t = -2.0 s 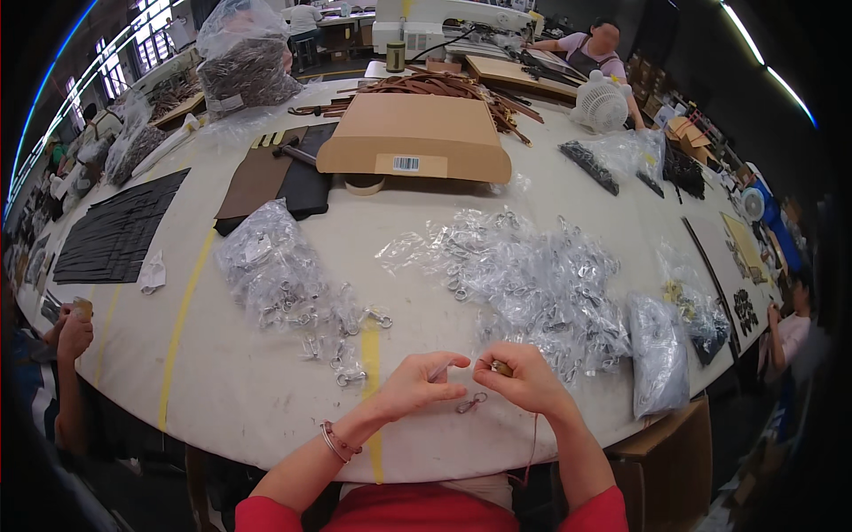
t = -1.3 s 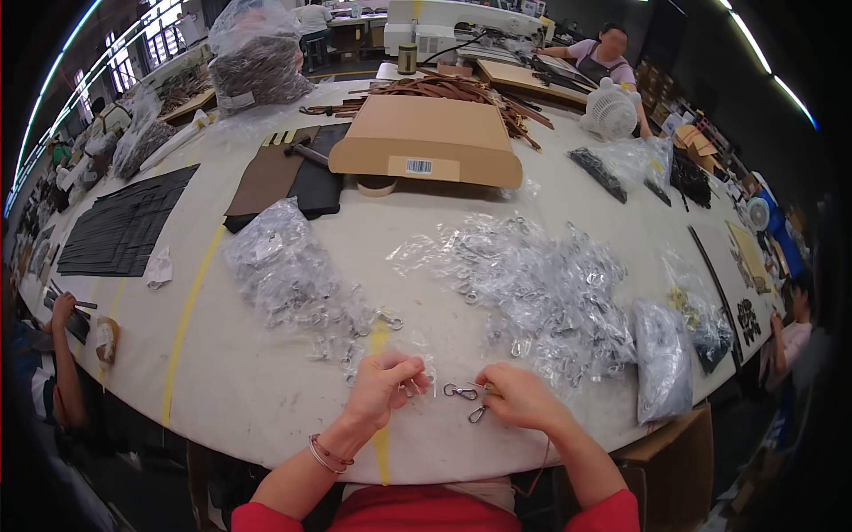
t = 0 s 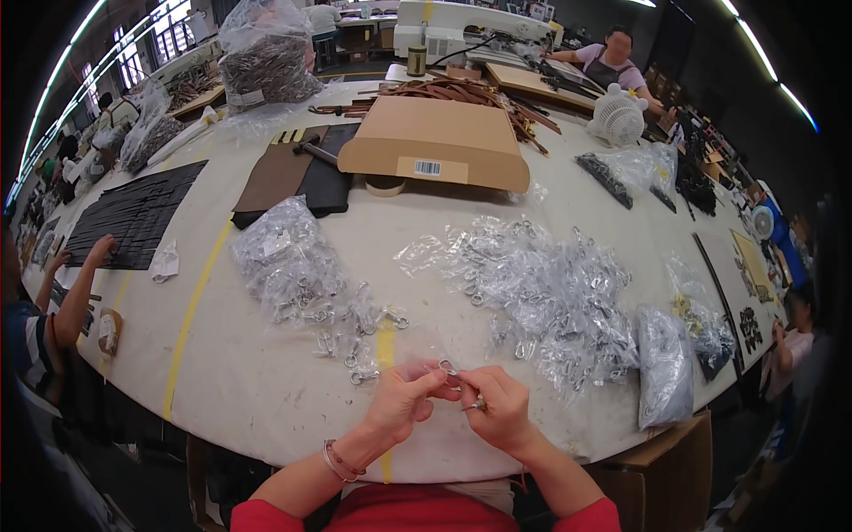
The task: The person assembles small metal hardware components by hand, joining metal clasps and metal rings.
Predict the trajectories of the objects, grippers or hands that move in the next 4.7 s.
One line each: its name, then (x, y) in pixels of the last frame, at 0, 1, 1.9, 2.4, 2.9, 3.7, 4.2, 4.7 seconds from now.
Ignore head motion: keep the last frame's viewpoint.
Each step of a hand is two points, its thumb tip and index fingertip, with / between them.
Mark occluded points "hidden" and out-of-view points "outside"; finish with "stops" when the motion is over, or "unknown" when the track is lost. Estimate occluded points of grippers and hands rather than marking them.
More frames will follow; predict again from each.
wooden-handled awl with cord: (478, 403) (483, 389) hidden hidden (464, 381) (477, 355) (474, 394) (470, 435)
metal swivel clasp with ring: (449, 371) (450, 372) (431, 375) (439, 372) (424, 384) (391, 341) stops
metal swivel clasp with ring: (484, 397) (484, 397) (484, 397) (484, 397) (484, 397) (484, 397) (457, 387) (423, 424)
bunch of small clear plastic wrappers: (418, 364) hidden (414, 380) (423, 375) (390, 381) (419, 377) (394, 380) (401, 378)
left hand: (440, 370)/(445, 370) (446, 368)/(450, 373) (422, 380)/(419, 377) (433, 379)/(437, 380) (410, 382)/(392, 339) (429, 376)/(434, 381) (402, 368)/(401, 376) (410, 357)/(415, 370)
right hand: (467, 383)/(466, 374) (459, 375)/(462, 381) (446, 389)/(428, 363) (455, 377)/(443, 355) (443, 390)/(442, 372) (455, 365)/(459, 368) (455, 380)/(460, 373) (444, 428)/(445, 426)

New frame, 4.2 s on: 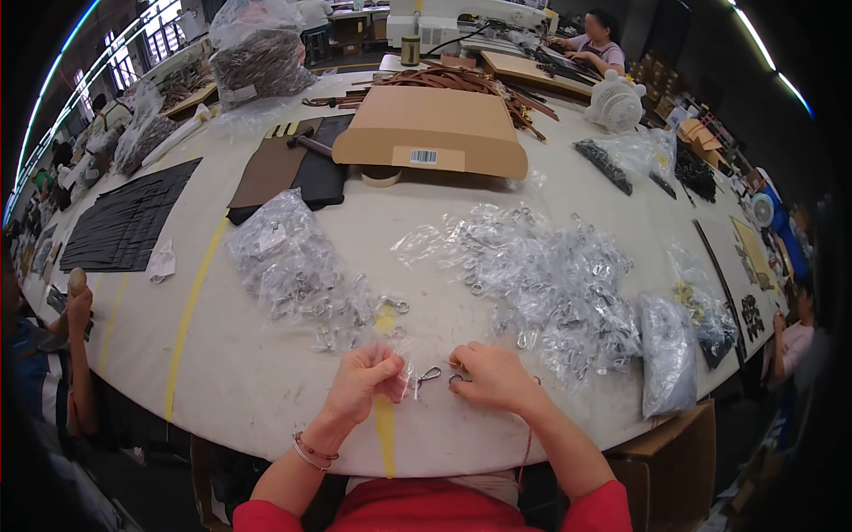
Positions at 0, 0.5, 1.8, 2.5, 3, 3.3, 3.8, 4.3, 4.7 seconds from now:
wooden-handled awl with cord: (475, 386) (472, 428) (474, 391) (472, 373) (468, 369) (451, 378) (470, 380) (489, 381) (503, 382)
metal swivel clasp with ring: (458, 379) (432, 418) (437, 369) (428, 382) (427, 371) (407, 382) (421, 381) (426, 375) (416, 382)
bunch of small clear plastic wrappers: (394, 374) (401, 371) (407, 354) hidden hidden hidden hidden hidden hidden
left hand: (402, 360)/(401, 369) (410, 350)/(416, 363) (425, 368)/(440, 358) (421, 377)/(433, 386) (428, 376)/(430, 366) (426, 381)/(427, 373) (414, 379)/(420, 377) (415, 378)/(426, 373) (406, 372)/(418, 369)
right hand: (456, 372)/(461, 364) (446, 422)/(447, 419) (443, 385)/(454, 384) (451, 373)/(446, 371) (442, 360)/(449, 367) (440, 370)/(442, 379) (441, 376)/(418, 370) (439, 377)/(426, 362) (434, 375)/(421, 352)

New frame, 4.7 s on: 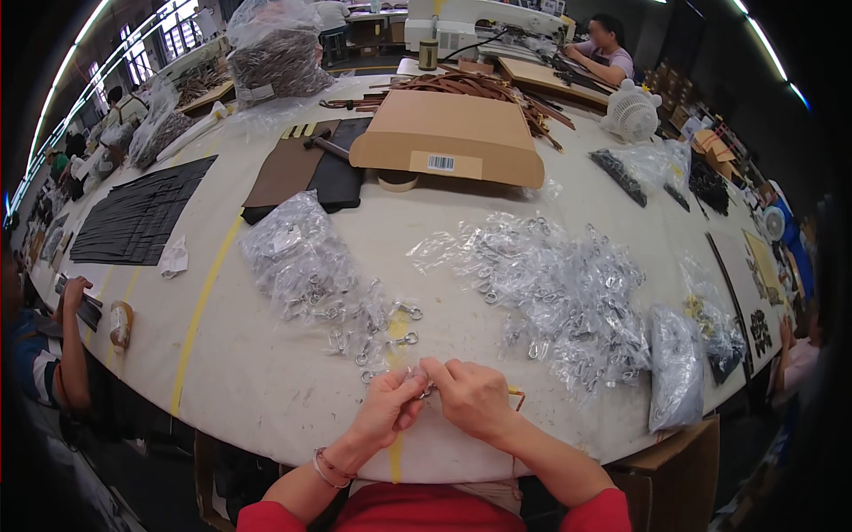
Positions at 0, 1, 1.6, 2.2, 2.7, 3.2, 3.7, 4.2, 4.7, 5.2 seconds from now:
wooden-handled awl with cord: (511, 391) hidden (489, 399) (471, 416) (480, 386) hidden hidden hidden hidden (519, 412)
metal swivel clasp with ring: hidden hidden (451, 384) (444, 378) (440, 394) (432, 384) (437, 381) (432, 384) stops
bunch of small clear plastic wrappers: hidden (380, 378) (424, 380) hidden hidden hidden hidden hidden hidden hidden
left hand: (415, 378)/(427, 376) (373, 357)/(377, 366) (415, 366)/(426, 368) (437, 382)/(453, 373) (430, 403)/(439, 397) (430, 389)/(432, 387) (430, 388)/(437, 387) (425, 389)/(430, 394) stops
right hand: (443, 382)/(431, 358) (439, 397)/(436, 391) (455, 392)/(470, 390) (460, 386)/(468, 393) (469, 355)/(442, 368) (441, 390)/(423, 376) (452, 389)/(436, 374) (442, 385)/(432, 374) stops

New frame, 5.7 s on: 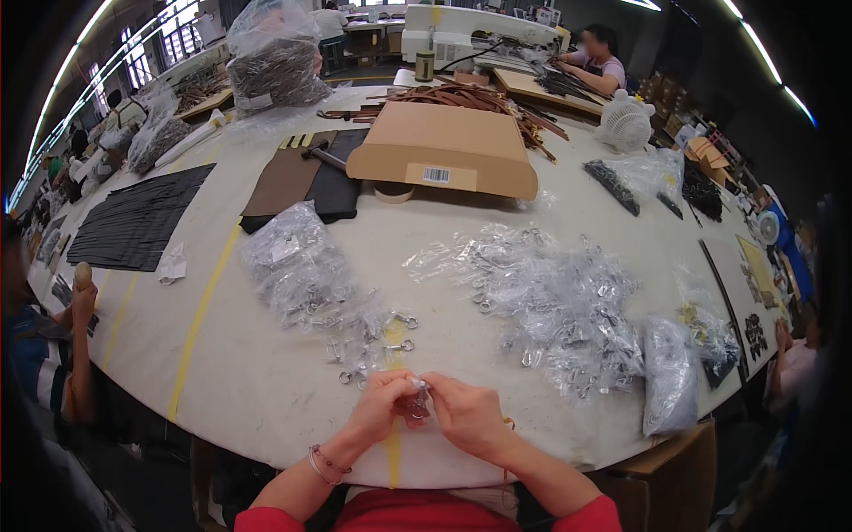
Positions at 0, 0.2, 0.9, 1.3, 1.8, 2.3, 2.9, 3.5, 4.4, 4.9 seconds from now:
wooden-handled awl with cord: (507, 422) (545, 392) (542, 403) (537, 406) (538, 406) (538, 406) (537, 405) (488, 370) (470, 385) (468, 395)
metal swivel clasp with ring: (421, 394) (362, 377) hidden hidden hidden hidden hidden hidden hidden hidden
left hand: (411, 381)/(418, 394) (365, 354)/(362, 352) (381, 366)/(379, 346) (328, 319)/(327, 308) (329, 281)/(319, 264) (340, 325)/(335, 318) (341, 299)/(338, 278) (433, 421)/(441, 399) (434, 406)/(431, 355) (444, 395)/(452, 367)
right hand: (437, 393)/(428, 376) (486, 371)/(491, 337) (491, 392)/(487, 388) (483, 397)/(481, 393) (483, 397)/(481, 392) (481, 399)/(479, 397) (481, 402)/(477, 396) (469, 379)/(484, 364) (476, 384)/(464, 378) (457, 381)/(447, 366)

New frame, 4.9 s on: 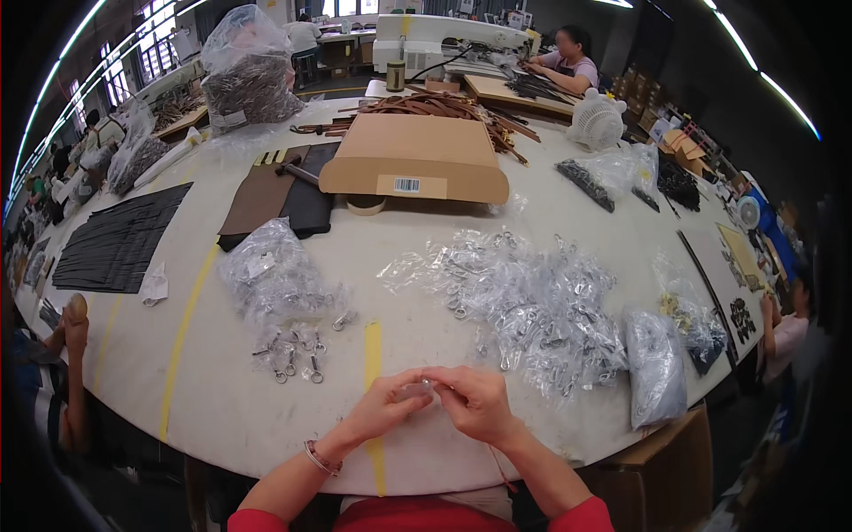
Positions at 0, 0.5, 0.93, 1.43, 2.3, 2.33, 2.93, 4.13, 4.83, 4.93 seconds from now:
wooden-handled awl with cord: (453, 396) (451, 407) (450, 417) (456, 388) (462, 353) (460, 353) (474, 351) hidden (526, 384) (529, 377)
metal swivel clasp with ring: (426, 383) (433, 390) (427, 405) (437, 401) stops
metal swivel clasp with ring: hidden hidden hidden hidden (448, 372) (447, 374) (419, 403) stops
bunch of small clear plastic wrappers: hidden hidden (413, 404) (438, 372) (418, 373) (417, 373) (402, 373) (462, 444) (466, 435) (445, 406)
left hand: (429, 397)/(437, 370) (427, 398)/(437, 389) (425, 398)/(437, 382) (451, 366)/(450, 361) (424, 385)/(420, 381) (424, 385)/(421, 381) (416, 374)/(408, 374) (450, 443)/(471, 424) (450, 431)/(474, 410) (448, 404)/(465, 378)
right hand: (441, 383)/(430, 368) (448, 395)/(444, 381) (438, 416)/(431, 404) unknown

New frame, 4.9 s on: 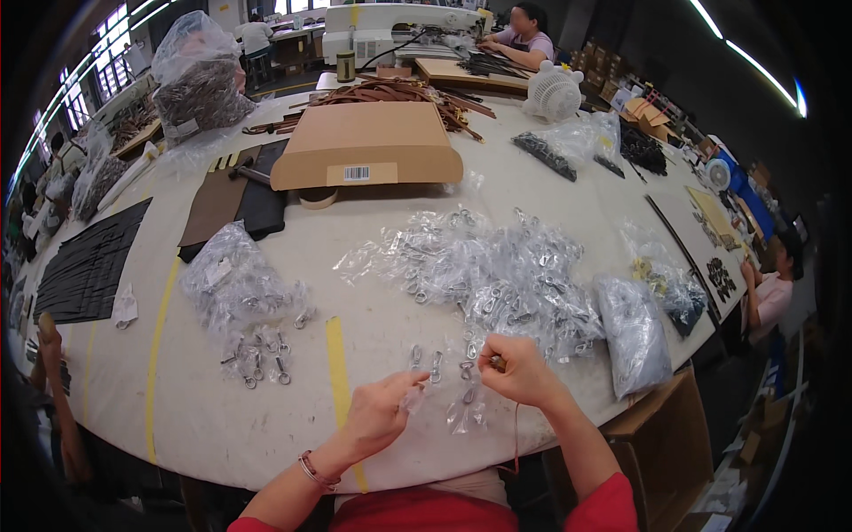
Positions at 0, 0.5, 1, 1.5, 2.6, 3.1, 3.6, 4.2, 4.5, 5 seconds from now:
wooden-handled awl with cord: (497, 360) (490, 362) (476, 381) (544, 378) (548, 392) (482, 369) (458, 370) (449, 365) (487, 395) (429, 404)
metal swivel clasp with ring: (469, 398) (471, 391) (450, 389) (420, 407) (420, 407) (420, 407) (420, 407) (420, 407) hidden hidden
bunch of small clear plastic wrappers: (414, 398) (419, 389) (372, 361) (374, 362) (358, 372) (372, 387) (391, 395) (349, 357) (350, 360) (355, 373)
left hand: (417, 396)/(430, 368) (431, 385)/(431, 383) (397, 376)/(399, 355) (391, 366)/(397, 364) (386, 371)/(381, 384) (396, 387)/(392, 388) (422, 398)/(403, 399) (376, 355)/(381, 352) (363, 354)/(368, 353) (363, 368)/(365, 370)
right hand: (485, 370)/(487, 363) (475, 373)/(480, 366) (464, 384)/(469, 379) (487, 371)/(480, 351) (473, 385)/(482, 360) (472, 371)/(476, 362) (455, 374)/(434, 358) (428, 378)/(427, 362) (420, 407)/(415, 394) (425, 409)/(417, 400)

